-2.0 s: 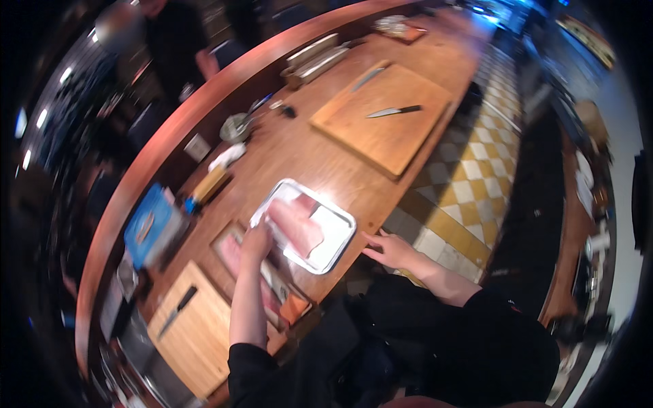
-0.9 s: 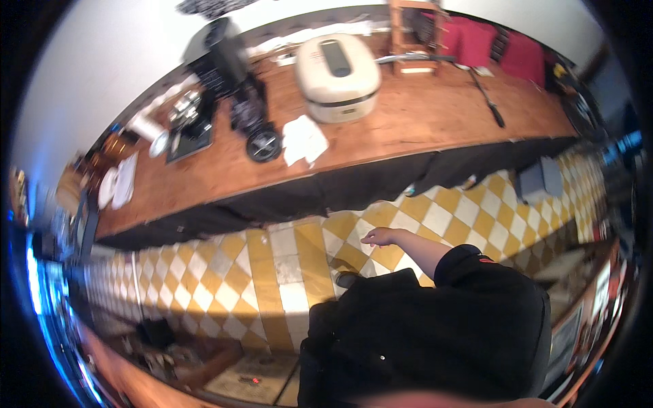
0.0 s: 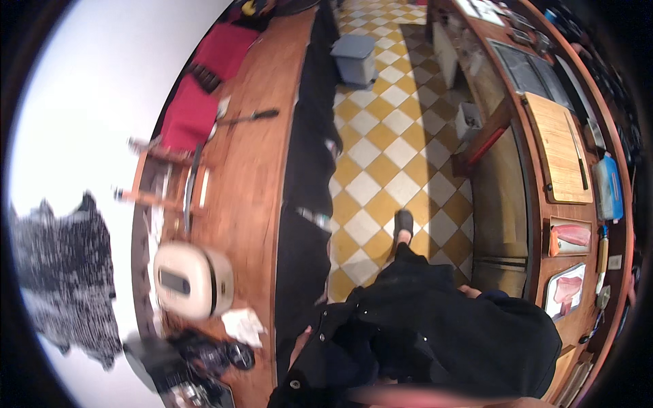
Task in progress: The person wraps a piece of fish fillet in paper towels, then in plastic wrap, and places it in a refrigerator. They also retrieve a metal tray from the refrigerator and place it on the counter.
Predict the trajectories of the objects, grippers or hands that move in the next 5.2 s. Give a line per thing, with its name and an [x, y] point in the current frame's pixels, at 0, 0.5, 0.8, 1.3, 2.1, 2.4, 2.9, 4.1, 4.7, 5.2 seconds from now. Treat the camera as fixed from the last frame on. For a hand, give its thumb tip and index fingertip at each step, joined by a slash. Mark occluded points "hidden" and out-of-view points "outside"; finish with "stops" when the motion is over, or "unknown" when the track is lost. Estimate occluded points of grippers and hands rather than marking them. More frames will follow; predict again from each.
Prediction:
orange and white plastic wrap box: hidden hidden outside outside outside outside outside [431, 26] [422, 95] [469, 227]
left hand: [317, 298]/[318, 294] [322, 202]/[324, 198] [320, 137]/[325, 144] [357, 16]/[367, 25] outside outside outside [457, 18]/[465, 27] [467, 96]/[479, 128] [530, 221]/[532, 241]
right hand: [452, 288]/[452, 291] [458, 142]/[455, 143] [465, 157]/[463, 158] [446, 163]/[444, 165] outside outside outside [405, 37]/[407, 49] [347, 92]/[355, 101] [387, 254]/[393, 252]

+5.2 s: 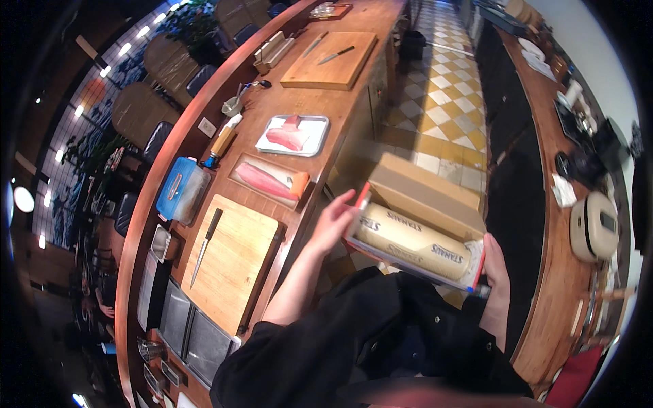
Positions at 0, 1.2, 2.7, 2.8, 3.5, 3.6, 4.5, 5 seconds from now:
orange and white plastic wrap box: [418, 235] [320, 91] stops
left hand: [356, 210]/[352, 193] [260, 82]/[269, 89] [494, 197]/[482, 196] [495, 206]/[483, 205] [465, 367]/[463, 361] [457, 385]/[454, 379] outside outside
right hand: [488, 235]/[477, 237] [384, 96]/[384, 103] [338, 324]/[335, 320] [338, 321]/[336, 317] outside/[349, 406] outside outside outside

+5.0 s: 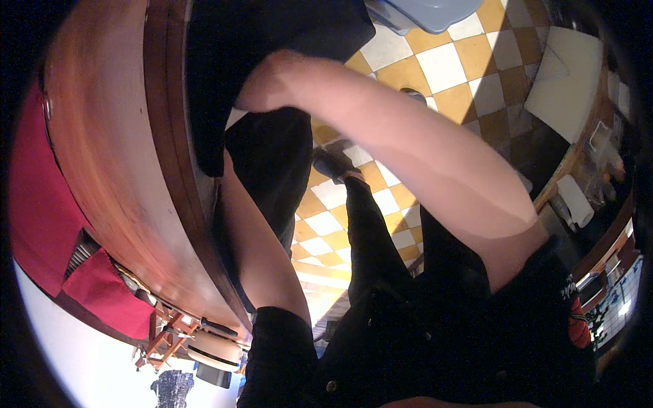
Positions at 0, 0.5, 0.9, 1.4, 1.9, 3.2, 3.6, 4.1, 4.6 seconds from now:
white paper towel sheet: hidden hidden hidden [276, 142] [406, 199] [449, 397] [472, 359] [482, 353] [482, 353]
black cloth curtain panel: [265, 36] [222, 81] [261, 73] [252, 69] [271, 53] hidden hidden hidden hidden
left hand: [209, 121]/[192, 117] [240, 125]/[227, 121] [233, 123]/[226, 121] [293, 163]/[290, 153] [427, 227]/[422, 221] [479, 404]/[480, 405] [497, 356]/[495, 360] [497, 351]/[497, 353] [465, 354]/[471, 347]
right hand: [222, 106]/[227, 93] [213, 78]/[206, 68] [230, 121]/[219, 103] [222, 100]/[210, 81] [235, 148]/[234, 111] [432, 397]/[441, 390] [457, 365]/[458, 361] [446, 364]/[447, 363] [427, 359]/[427, 355]

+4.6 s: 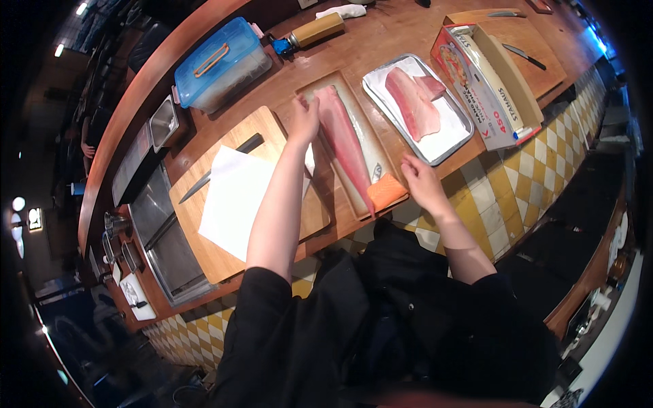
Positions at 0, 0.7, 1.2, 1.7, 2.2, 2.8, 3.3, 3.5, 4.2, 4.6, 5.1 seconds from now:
white paper towel sheet: [245, 199] [245, 199] [245, 199] [245, 199] [245, 199] [245, 199] [245, 199] [245, 199] [255, 220] stops
long tapered pink fish fillet: [344, 142] [346, 145] [353, 144] [346, 142] [327, 139] [255, 194] [236, 206] [251, 200] stops
left hand: [316, 97]/[304, 96] [329, 81]/[320, 101] [350, 105]/[335, 108] [330, 109]/[324, 106] [292, 106]/[305, 105] [190, 225]/[213, 190] [198, 238]/[221, 214] [207, 266]/[212, 258] [198, 215]/[209, 211] [202, 214]/[214, 208] [198, 221]/[205, 210]
right hand: [404, 165]/[405, 155] [394, 182]/[397, 157] [394, 178]/[394, 158] [396, 179]/[395, 159] [368, 153]/[365, 133] [296, 162]/[296, 189] [268, 183]/[281, 172] [312, 165]/[324, 142] [319, 162]/[324, 154] [311, 161]/[314, 158] [318, 162]/[319, 158]

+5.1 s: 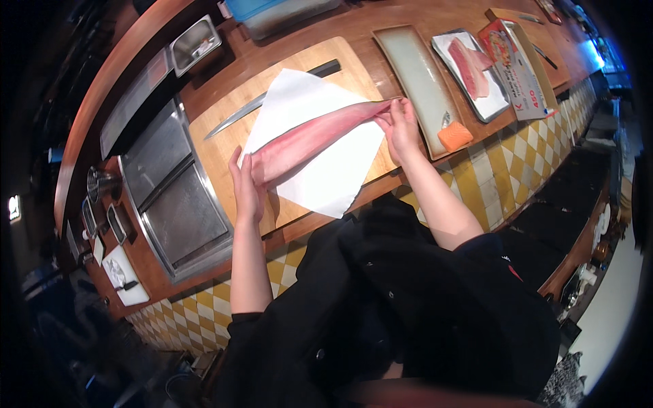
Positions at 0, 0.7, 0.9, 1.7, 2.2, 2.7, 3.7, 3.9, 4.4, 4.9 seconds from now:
white paper towel sheet: [314, 151] [314, 151] [314, 151] [306, 121] [302, 128] [299, 128] [306, 130] [307, 125] [305, 136] [303, 142]
long tapered pink fish fillet: [314, 138] [308, 147] [312, 142] [312, 142] [316, 142] [316, 144] [317, 157] [316, 160] [316, 165] [317, 167]
left hand: [244, 155]/[244, 146] [224, 161]/[222, 158] [219, 183]/[210, 176] [293, 167]/[295, 157] [289, 131]/[285, 127] [290, 134]/[285, 125] [294, 143]/[297, 142] [295, 149]/[297, 151] [298, 163]/[300, 165] [306, 164]/[302, 157]
right hand: [396, 101]/[392, 99] [399, 109]/[399, 105] [408, 114]/[414, 98] [349, 155]/[340, 148] [314, 138]/[308, 129] [310, 163]/[307, 128] [320, 170]/[308, 141] [323, 171]/[308, 146] [329, 176]/[314, 156] [333, 174]/[317, 152]

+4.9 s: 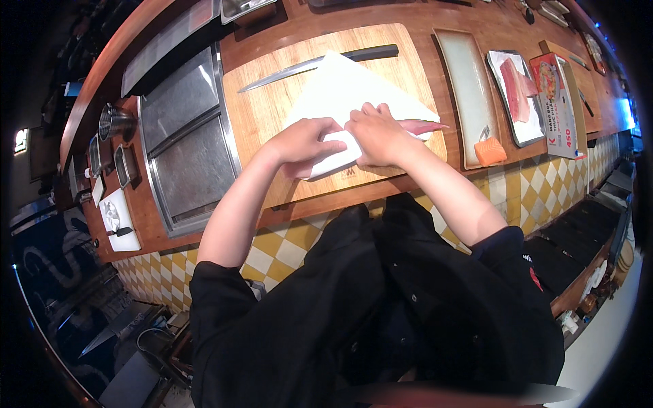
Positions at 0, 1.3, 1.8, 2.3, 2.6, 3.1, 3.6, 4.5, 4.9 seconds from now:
white paper towel sheet: [342, 118] [350, 134] [356, 132] [361, 132] [361, 134] [371, 131] [358, 139] [345, 144] [353, 140]
long tapered pink fish fillet: [352, 147] [355, 150] [358, 143] [359, 142] [358, 144] [368, 139] [356, 142] [347, 144] [359, 139]
left hand: [342, 141]/[339, 133] [341, 166]/[336, 144] [344, 163]/[340, 128] [342, 160]/[340, 129] [342, 161]/[337, 132] [338, 163]/[348, 126] [334, 159]/[345, 128] [330, 140]/[333, 129] [340, 148]/[338, 122]
right hand: [366, 158]/[355, 132] [377, 159]/[373, 137] [384, 150]/[371, 121] [385, 157]/[387, 156] [412, 193]/[416, 193] [499, 287]/[499, 289] [397, 162]/[385, 133] [354, 149]/[343, 120] [345, 162]/[345, 120]

